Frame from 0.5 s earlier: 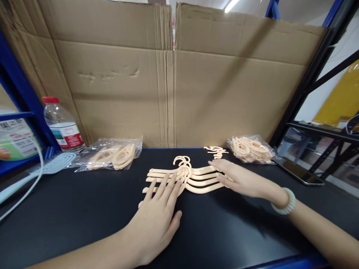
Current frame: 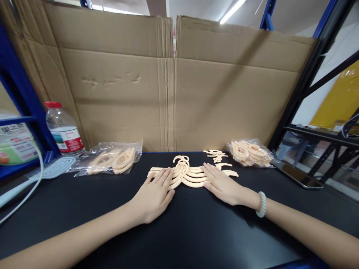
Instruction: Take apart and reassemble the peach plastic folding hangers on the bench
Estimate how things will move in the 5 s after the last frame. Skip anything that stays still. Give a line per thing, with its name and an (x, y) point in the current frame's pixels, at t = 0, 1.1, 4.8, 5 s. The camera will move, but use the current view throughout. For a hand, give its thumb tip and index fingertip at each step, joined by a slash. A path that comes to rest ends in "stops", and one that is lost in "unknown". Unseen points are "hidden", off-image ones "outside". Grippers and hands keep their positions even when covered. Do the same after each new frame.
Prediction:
peach plastic folding hanger: (182, 179) (185, 171) stops
peach plastic folding hanger: (183, 175) (185, 168) stops
pair of peach folding hangers: (183, 168) (185, 163) stops
left hand: (174, 190)/(174, 172) (174, 180)/(174, 184) (177, 187)/(180, 189) (177, 187)/(179, 189)
right hand: (203, 184)/(201, 168) (205, 176)/(202, 162) unknown

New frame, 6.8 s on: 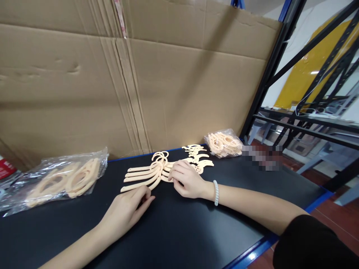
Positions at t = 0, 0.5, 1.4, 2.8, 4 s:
curved peach hanger end piece: hidden hidden hidden (203, 140) (138, 208)
left hand: (151, 196)/(146, 203) (146, 198)/(145, 203) (143, 204)/(141, 209) (143, 208)/(150, 203) (148, 213)/(149, 217)
right hand: (176, 180)/(171, 184) (177, 180)/(170, 183) (187, 158)/(182, 159) (198, 142)/(200, 144) (154, 215)/(154, 216)

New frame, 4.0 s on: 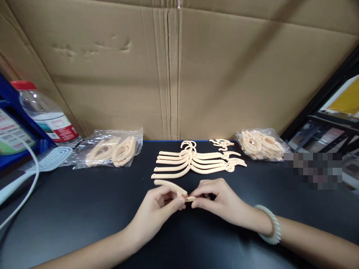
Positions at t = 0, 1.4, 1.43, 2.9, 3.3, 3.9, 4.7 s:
peach plastic folding hanger: (191, 167) (214, 164) (214, 164) (210, 170) (210, 171) (206, 169) (201, 166)
curved peach hanger end piece: (175, 188) (148, 164) (148, 164) (153, 165) (152, 166) (145, 169) (146, 185)
left hand: (187, 196)/(185, 200) (165, 172)/(162, 174) (165, 172)/(162, 174) (166, 176)/(161, 179) (166, 177)/(160, 179) (165, 178)/(153, 179) (183, 223)/(193, 217)
right hand: (191, 199)/(189, 200) (220, 165)/(218, 166) (220, 166)/(218, 166) (219, 170)/(214, 170) (218, 171)/(212, 172) (216, 175)/(211, 173) (213, 172)/(208, 171)

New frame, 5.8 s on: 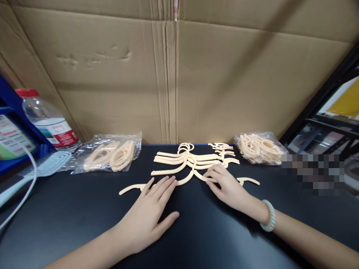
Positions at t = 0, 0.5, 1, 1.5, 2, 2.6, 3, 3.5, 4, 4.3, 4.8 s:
peach plastic folding hanger: (194, 172) (196, 180) (193, 182) stops
peach plastic folding hanger: (186, 163) (186, 163) (186, 163) (186, 163) (186, 163) (186, 163) (186, 163) (187, 164) (188, 162) (199, 151) (214, 170)
curved peach hanger end piece: (136, 187) (136, 191) (127, 199) (132, 197) stops
curved peach hanger end piece: hidden hidden hidden hidden (223, 146) (219, 137) (182, 191) (172, 187) (165, 186) (150, 173) (139, 170)
left hand: (176, 213)/(180, 183) (174, 212)/(183, 193) (164, 203)/(179, 194) (179, 229)/(199, 227) (180, 230)/(201, 232) (181, 230)/(200, 228) (182, 207)/(185, 194) (181, 201)/(178, 205) (176, 195)/(171, 198) (167, 185)/(165, 186) (154, 175)/(151, 176)
right hand: (209, 180)/(204, 182) (215, 189)/(211, 190) (211, 188)/(209, 190) (225, 153)/(221, 155) (224, 148)/(222, 150) (220, 138)/(219, 141) (181, 180)/(184, 184) (196, 165)/(194, 166) (200, 165)/(202, 168) (210, 161)/(211, 161) (222, 176)/(217, 176)

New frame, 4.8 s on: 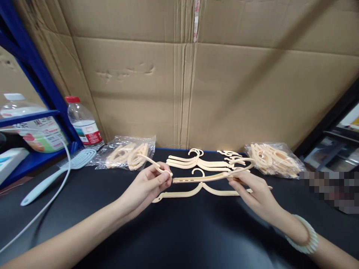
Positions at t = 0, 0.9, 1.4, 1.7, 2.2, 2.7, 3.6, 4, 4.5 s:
peach plastic folding hanger: (225, 174) (227, 182) (223, 184) (223, 186) (222, 189) (225, 172) (210, 189) (206, 187) (207, 186)
curved peach hanger end piece: (156, 200) (156, 200) (156, 200) (156, 200) (156, 200) (156, 200) (156, 200) (156, 200) (154, 186)
curved peach hanger end piece: (158, 167) (165, 169) (165, 176) (164, 176) (156, 176) (154, 181) (148, 199) (152, 190) (152, 189)
left hand: (171, 173)/(167, 174) (176, 183)/(171, 183) (180, 190)/(170, 192) (181, 191)/(169, 192) (178, 185)/(166, 188) (177, 182)/(171, 184) (193, 241)/(200, 217) (192, 240)/(197, 209) (190, 236)/(199, 201)
right hand: (233, 181)/(228, 181) (236, 185)/(227, 184) (235, 186)/(229, 188) (234, 189)/(227, 190) (233, 192)/(227, 193) (232, 185)/(229, 185) (219, 195)/(219, 200) (219, 194)/(214, 195) (222, 193)/(218, 189)

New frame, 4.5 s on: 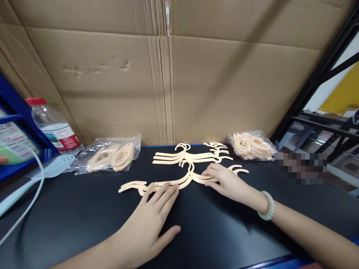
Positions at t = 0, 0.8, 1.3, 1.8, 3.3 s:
left hand: (176, 225)/(183, 192) (178, 225)/(184, 191) (178, 229)/(191, 209) (179, 231)/(194, 223) (177, 228)/(194, 224)
right hand: (207, 182)/(202, 179) (207, 180)/(204, 178) (223, 151)/(221, 154) (229, 146)/(226, 150) (209, 180)/(208, 179)

